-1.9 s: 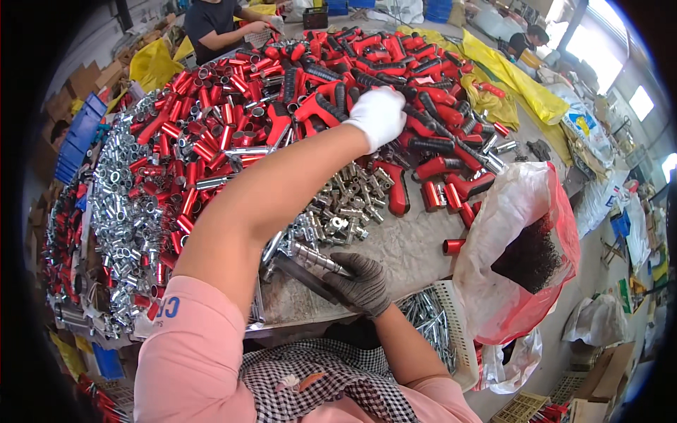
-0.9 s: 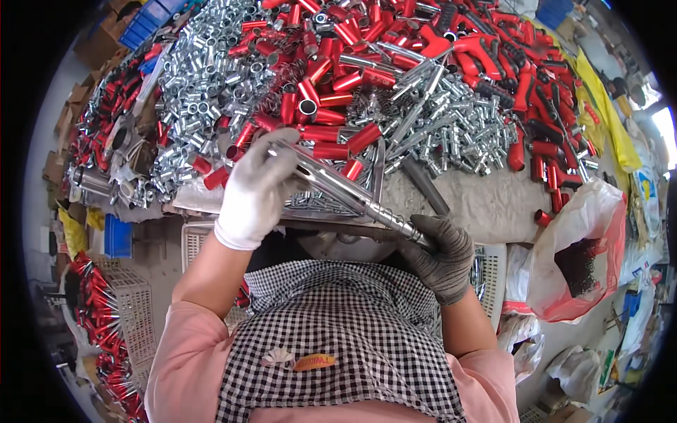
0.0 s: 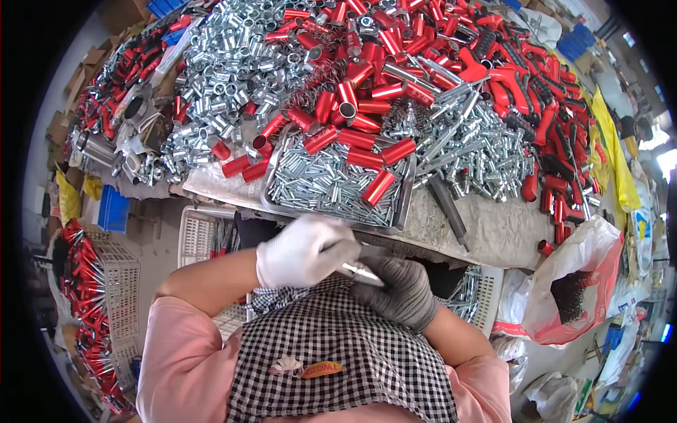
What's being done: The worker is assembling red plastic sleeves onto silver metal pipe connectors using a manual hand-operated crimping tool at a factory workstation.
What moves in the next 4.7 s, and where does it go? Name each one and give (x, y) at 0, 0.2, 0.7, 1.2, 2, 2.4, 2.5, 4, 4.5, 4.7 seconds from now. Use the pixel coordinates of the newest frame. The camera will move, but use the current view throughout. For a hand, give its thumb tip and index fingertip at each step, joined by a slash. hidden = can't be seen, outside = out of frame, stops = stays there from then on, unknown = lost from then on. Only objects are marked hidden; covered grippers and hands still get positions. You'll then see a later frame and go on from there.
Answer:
silver slotted metal tube: (354, 270) (379, 238) (382, 238) (377, 254) (377, 269) (361, 262) (361, 265) (352, 269) (315, 277) (329, 285)
red cylindrical sleeve: (320, 139) (320, 139) (320, 139) (320, 139) (320, 139) (320, 139) (320, 139) (338, 217) (317, 232) (343, 233)
left hand: (348, 247)/(351, 252) (347, 185)/(343, 174) (342, 193)/(347, 190) (366, 239)/(361, 240) (363, 268)/(363, 257) (350, 279)/(350, 253) (350, 277)/(353, 253) (321, 209)/(360, 179) (328, 208)/(353, 213) (350, 246)/(360, 249)
right hand: (357, 295)/(361, 256) (379, 263)/(387, 236) (383, 261)/(396, 232) (364, 272)/(375, 235) (368, 276)/(379, 245) (380, 282)/(386, 246) (383, 282)/(386, 244) (362, 278)/(335, 257) (353, 281)/(349, 263) (396, 227)/(397, 214)

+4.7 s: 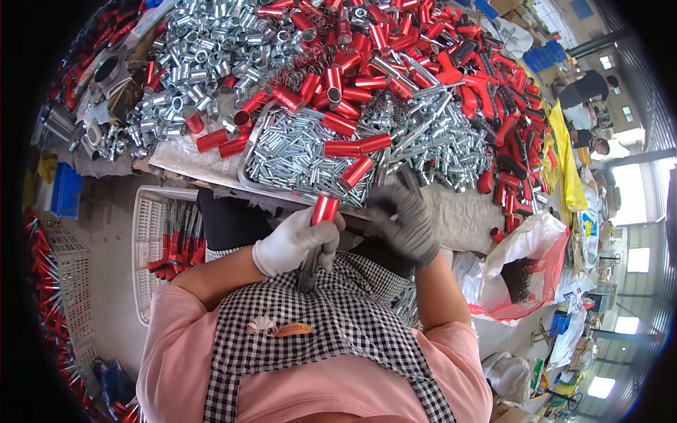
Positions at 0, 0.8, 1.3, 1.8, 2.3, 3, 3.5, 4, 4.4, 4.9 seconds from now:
silver slotted metal tube: (311, 264) (306, 271) (286, 254) hidden hidden hidden hidden hidden hidden hidden
red cylindrical sleeve: (324, 214) (320, 218) (299, 192) (308, 202) (320, 206) (313, 199) (329, 214) (327, 254) (324, 261) (322, 260)
coil spring: hidden hidden hidden (344, 197) (352, 200) (336, 187) (365, 211) hidden hidden hidden
red and black pistol-grip handle: (479, 90) (479, 90) (479, 90) (479, 90) (479, 90) (474, 101) (439, 201) (385, 261) (370, 268) (378, 249)
left hand: (335, 226)/(338, 229) (330, 240)/(331, 242) (309, 222)/(310, 221) (315, 222)/(300, 206) (326, 224)/(320, 207) (321, 219)/(311, 204) (327, 226)/(321, 210) (311, 261)/(309, 249) (303, 266)/(299, 256) (307, 275)/(298, 266)
right hand: (372, 209)/(373, 197) (385, 121)/(404, 106) (409, 123)/(417, 115) (361, 186)/(359, 171) (381, 194)/(376, 142) (472, 108)/(469, 110) (443, 215)/(431, 183) (379, 266)/(366, 248) (368, 278)/(352, 268) (368, 265)/(354, 255)

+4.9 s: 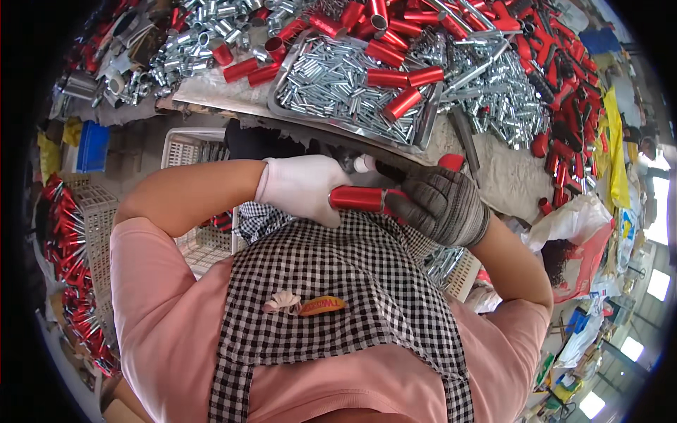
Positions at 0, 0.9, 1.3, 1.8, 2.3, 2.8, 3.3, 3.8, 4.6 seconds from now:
silver slotted metal tube: hidden (271, 211) (273, 218) hidden hidden hidden (277, 198) (277, 137) (275, 146)
red cylindrical sleeve: (355, 199) (346, 217) (343, 218) (354, 178) (358, 199) (350, 216) (351, 210) (369, 172) (365, 181)
red and black pistol-grip handle: (421, 192) (412, 203) (406, 205) (402, 195) (401, 222) (405, 211) (412, 204) (417, 192) (417, 203)
left hand: (336, 214)/(329, 203) (317, 237)/(313, 230) (319, 239)/(313, 231) (337, 176)/(329, 170) (340, 195)/(333, 188) (332, 225)/(327, 219) (323, 231)/(318, 221) (348, 167)/(339, 156) (346, 174)/(337, 169)
right hand: (407, 211)/(393, 196) (402, 230)/(379, 219) (397, 236)/(374, 227) (391, 208)/(378, 164) (398, 231)/(382, 196) (397, 234)/(370, 219) (400, 226)/(378, 212) (404, 213)/(398, 169) (404, 220)/(399, 182)

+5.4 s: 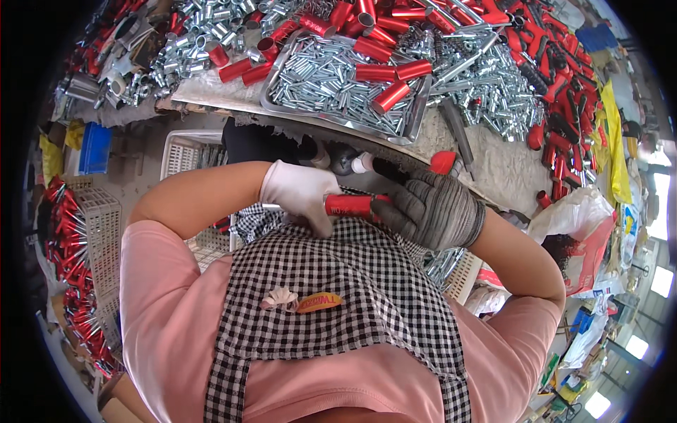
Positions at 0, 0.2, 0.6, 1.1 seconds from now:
red cylindrical sleeve: (348, 205) (351, 188) (351, 156) (352, 145)
red and black pistol-grip handle: (415, 190) (400, 203) (404, 187) (402, 176)
left hand: (323, 232)/(312, 222) (330, 200)/(320, 194) (321, 148)/(316, 143) (330, 134)/(324, 128)
right hand: (399, 218)/(378, 202) (396, 211)/(381, 179) (389, 193)/(377, 168) (391, 180)/(381, 143)

